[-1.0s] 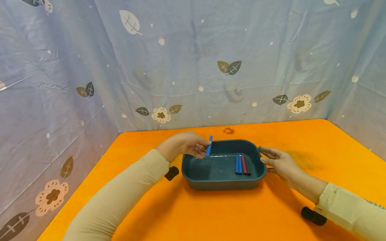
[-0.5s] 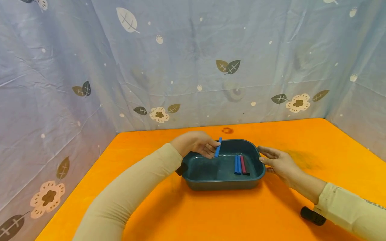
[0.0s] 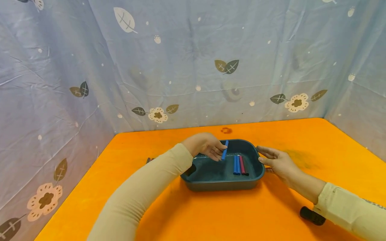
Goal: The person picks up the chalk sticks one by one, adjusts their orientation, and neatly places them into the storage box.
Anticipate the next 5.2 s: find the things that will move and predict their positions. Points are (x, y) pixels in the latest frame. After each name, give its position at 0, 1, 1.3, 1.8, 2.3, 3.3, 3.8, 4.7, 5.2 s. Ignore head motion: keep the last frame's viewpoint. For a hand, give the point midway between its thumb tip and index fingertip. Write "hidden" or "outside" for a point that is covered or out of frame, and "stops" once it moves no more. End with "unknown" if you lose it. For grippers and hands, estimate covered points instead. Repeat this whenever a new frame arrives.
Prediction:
blue chalk stick: (225, 151) (232, 163) stops
left hand: (227, 151) (233, 163) (232, 161) (221, 146) (200, 147) (169, 155) (156, 156) (145, 162) (146, 166)

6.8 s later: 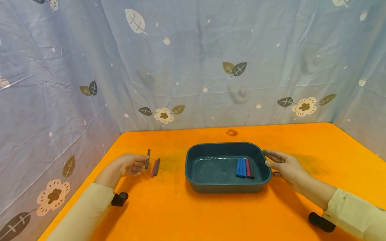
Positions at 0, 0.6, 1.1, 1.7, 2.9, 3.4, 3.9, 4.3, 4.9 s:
dark gray chalk stick: (148, 159) (161, 159) (175, 152) (198, 149) (225, 144) (231, 147) (233, 163) (235, 165) (235, 165)
left hand: (150, 160) (163, 160) (176, 154) (201, 151) (226, 145) (233, 149) (236, 163) (234, 160) (216, 144)

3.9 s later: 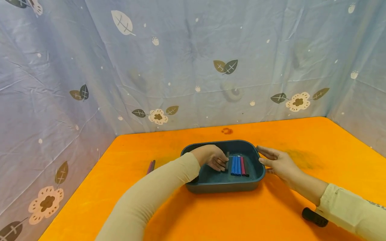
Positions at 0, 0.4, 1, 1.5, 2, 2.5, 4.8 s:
left hand: (230, 162) (228, 159) (209, 144) (190, 149) (178, 154) (164, 158) unknown

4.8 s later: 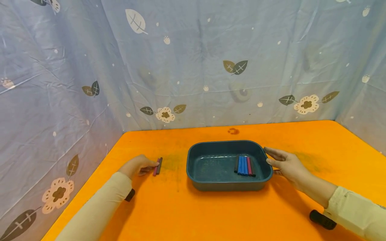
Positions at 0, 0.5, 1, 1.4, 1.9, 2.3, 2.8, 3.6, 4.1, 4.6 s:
pink chalk stick: hidden (156, 168) (155, 164) (160, 163) (174, 159) (185, 154) (197, 148) (219, 146) (228, 155) (229, 161)

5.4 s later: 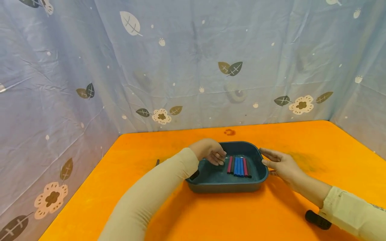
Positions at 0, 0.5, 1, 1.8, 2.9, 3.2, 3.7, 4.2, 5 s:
dark gray chalk stick: (157, 163) (157, 163) (157, 163) (157, 163) (157, 163) (157, 163) (157, 163) (153, 169) (150, 167)
left hand: (227, 157) (218, 148) (201, 149) (182, 154) (160, 156) (157, 158) (154, 164) (156, 168) (156, 168)

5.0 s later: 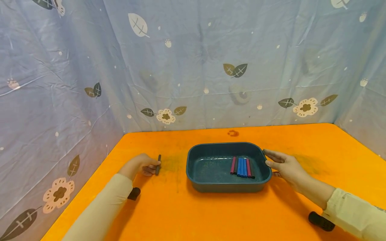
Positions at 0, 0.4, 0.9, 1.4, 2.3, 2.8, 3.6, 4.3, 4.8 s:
dark gray chalk stick: (158, 165) (163, 159) (171, 154) (182, 151) (199, 148) (210, 145) (229, 154) (230, 164) (231, 166)
left hand: (161, 167) (164, 161) (173, 155) (184, 152) (201, 149) (211, 146) (232, 156) (231, 163) (233, 165)

